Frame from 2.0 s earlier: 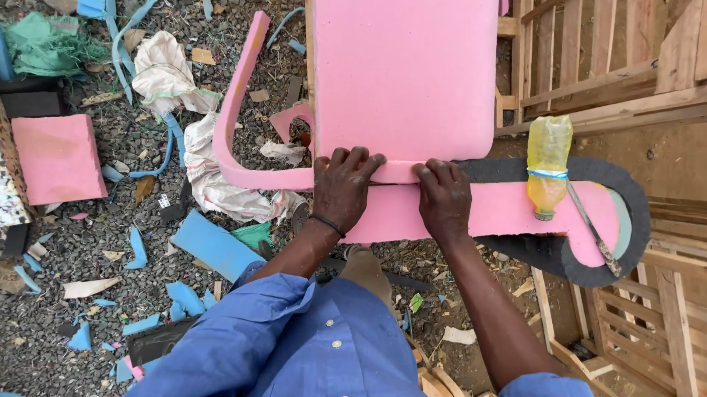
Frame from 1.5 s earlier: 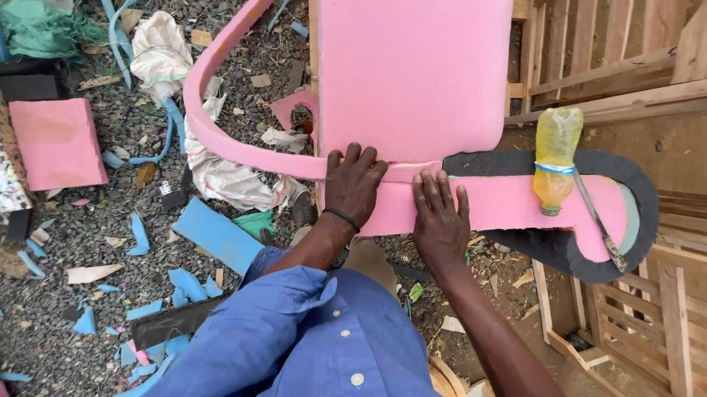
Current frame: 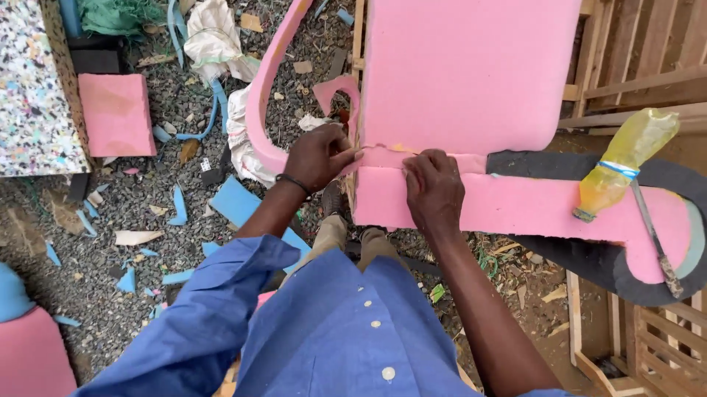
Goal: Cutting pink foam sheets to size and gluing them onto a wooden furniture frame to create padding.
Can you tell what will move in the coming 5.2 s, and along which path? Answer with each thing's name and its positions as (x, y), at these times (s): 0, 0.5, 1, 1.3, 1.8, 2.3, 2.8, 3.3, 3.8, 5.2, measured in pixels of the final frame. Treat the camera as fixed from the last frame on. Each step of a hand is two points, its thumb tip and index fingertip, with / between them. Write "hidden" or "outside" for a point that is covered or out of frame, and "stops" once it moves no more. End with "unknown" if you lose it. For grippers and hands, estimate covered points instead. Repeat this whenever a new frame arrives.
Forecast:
long pink foam strip: (261, 143) (276, 120) (263, 123) (259, 132) (254, 144) (247, 112) (217, 64) (199, 51) outside outside
long thin knife blade: (654, 237) (654, 237) (654, 237) (654, 237) (522, 221) (359, 200) (344, 169) (335, 215) (294, 53) outside
plastic bottle of yellow glue: (623, 163) (623, 163) (623, 163) (623, 163) (623, 163) (623, 163) (623, 163) (623, 163) (623, 163) outside
left hand: (359, 154)/(345, 150) (375, 166)/(354, 148) (373, 172)/(350, 149) (368, 171)/(345, 146) (375, 172)/(349, 146) (360, 160)/(353, 143) (362, 160)/(358, 144) (342, 135)/(338, 125) (307, 5)/(323, 4) outside
right hand: (406, 169)/(407, 164) (397, 196)/(452, 160) (530, 169)/(550, 153) (628, 263)/(635, 242) (653, 243)/(650, 240) (378, 240)/(382, 204) (350, 236)/(355, 198) (342, 267)/(346, 238) (298, 70)/(311, 54) outside

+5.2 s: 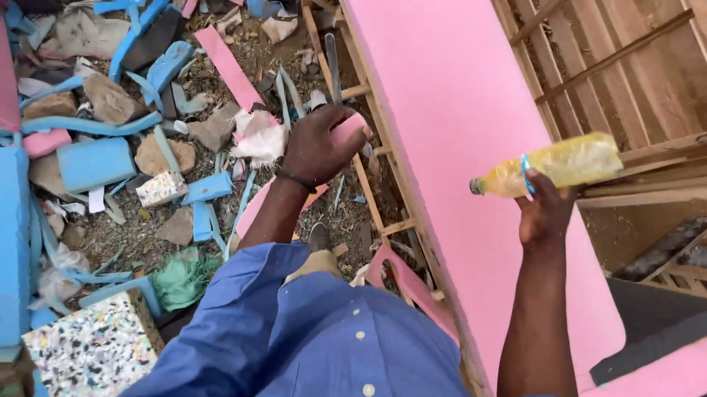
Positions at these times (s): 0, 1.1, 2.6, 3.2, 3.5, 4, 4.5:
long pink foam strip: (254, 210) (242, 39) outside outside outside outside outside
long thin knife blade: (335, 83) outside outside outside outside outside outside
plastic bottle of yellow glue: (549, 168) (534, 12) outside outside outside outside outside
left hand: (364, 130)/(356, 122) outside outside outside outside outside outside
right hand: (528, 172)/(560, 152) (500, 10)/(541, 4) outside outside outside outside outside

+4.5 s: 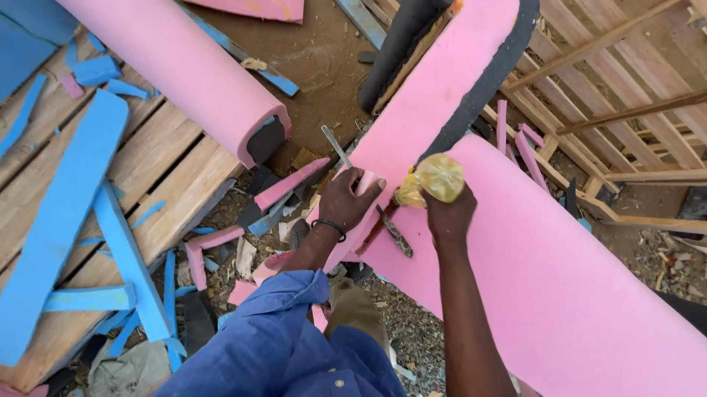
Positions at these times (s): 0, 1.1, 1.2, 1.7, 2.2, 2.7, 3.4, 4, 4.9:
long pink foam strip: (271, 266) (253, 264) (254, 264) (251, 262) (243, 259) (249, 262) (249, 232) (245, 231) (247, 224)
long thin knife blade: (367, 190) (347, 206) (348, 207) (347, 205) (347, 210) (349, 213) (344, 205) (355, 219) (346, 218)
plastic bottle of yellow glue: (431, 181) (412, 204) (428, 208) (445, 205) (472, 213) (470, 212) (447, 219) (473, 254) (490, 268)
left hand: (381, 183)/(367, 183) (365, 211)/(352, 204) (364, 213)/(351, 203) (366, 215)/(354, 202) (369, 219)/(354, 202) (372, 219)/(356, 202) (366, 223)/(352, 206) (384, 230)/(368, 219) (380, 214)/(372, 205)
right hand: (422, 185)/(442, 174) (413, 202)/(412, 196) (422, 200)/(426, 196) (441, 194)/(448, 188) (444, 210)/(477, 202) (452, 223)/(464, 204) (438, 198)/(448, 206) (481, 247)/(467, 236) (504, 260)/(513, 266)

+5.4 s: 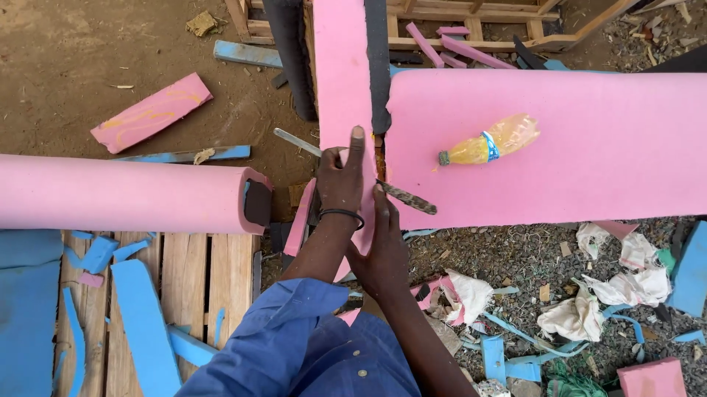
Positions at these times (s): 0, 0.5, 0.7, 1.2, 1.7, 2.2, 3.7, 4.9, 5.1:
long pink foam strip: (345, 268) (366, 314) (360, 298) (371, 308) (383, 344) (383, 306) (376, 288) (372, 303) (367, 305)
long thin knife blade: (353, 171) (320, 120) (338, 141) (338, 139) (338, 138) (335, 140) (381, 101) (374, 161) (378, 155)
left hand: (361, 132)/(352, 155) (342, 150)/(334, 146) (371, 162)/(350, 164) (367, 161)/(348, 158) (369, 161)/(348, 158) (368, 162)/(349, 161) (383, 133)/(380, 116) (390, 172)/(390, 152) (393, 176)/(391, 152)
right hand: (342, 236)/(377, 186) (404, 214)/(426, 183) (385, 169)/(389, 134) (381, 192)/(380, 177) (379, 241)/(383, 216) (411, 206)/(427, 162) (383, 185)/(390, 156) (389, 243)/(389, 215) (381, 245)/(390, 218)

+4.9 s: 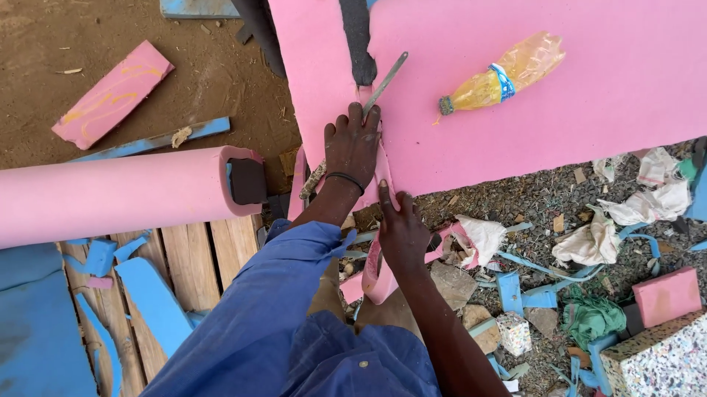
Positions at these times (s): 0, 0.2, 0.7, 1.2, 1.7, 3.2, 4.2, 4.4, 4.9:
long pink foam strip: (376, 285) (369, 287) (354, 283) (359, 272) (357, 276) (393, 333) (378, 294) stops
long thin knife blade: (356, 124) (359, 116) (350, 118) (353, 129) (381, 146) (429, 226) (384, 221) (395, 219) (399, 213)
left hand: (376, 134)/(373, 110) (380, 138)/(373, 110) (381, 153)/(361, 119) (374, 162)/(364, 133) (403, 183)/(402, 177) (390, 193)/(374, 215) (380, 198)/(371, 198) (381, 199)/(373, 198) (381, 200)/(376, 202)
right hand: (386, 215)/(382, 185) (376, 219)/(383, 189) (381, 221)/(392, 195) (388, 179)/(385, 158) (411, 178)/(413, 163) (482, 214)/(461, 205) (420, 211)/(407, 210) (441, 201)/(420, 200) (441, 194)/(427, 192)

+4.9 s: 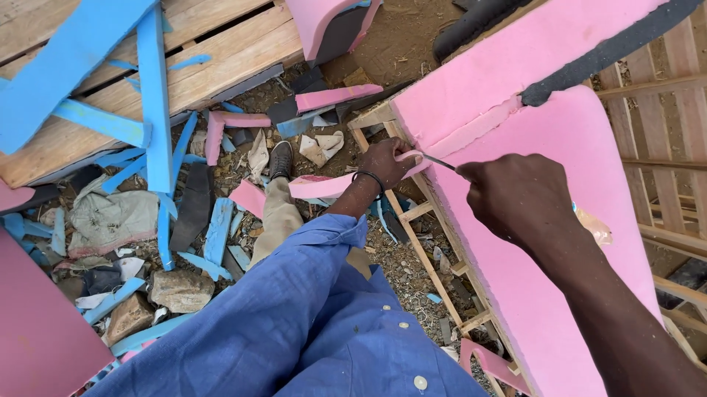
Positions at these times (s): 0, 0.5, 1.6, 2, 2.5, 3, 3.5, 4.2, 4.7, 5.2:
long pink foam strip: (315, 187) (318, 181) (335, 40) (344, 3) outside outside outside outside outside outside
long thin knife blade: (442, 163) (429, 164) (483, 136) (501, 151) (503, 110) (648, 77) (577, 49) (630, 71) (636, 104) (626, 133)
left hand: (418, 155)/(410, 153) (413, 155)/(406, 151) (467, 138)/(458, 129) (481, 130)/(481, 115) (497, 117)/(520, 84) (552, 92)/(564, 53) (556, 73)/(578, 37) (567, 95)/(584, 34) (601, 127)/(619, 112) (583, 170)/(600, 141)
right hand: (484, 189)/(470, 181) (454, 187)/(442, 179) (462, 177)/(463, 182) (471, 182)/(469, 192) (474, 136)/(458, 147) (572, 107)/(563, 129) (545, 104)/(537, 116) (580, 100)/(565, 112) (583, 132)/(570, 140) (591, 168)/(580, 178)

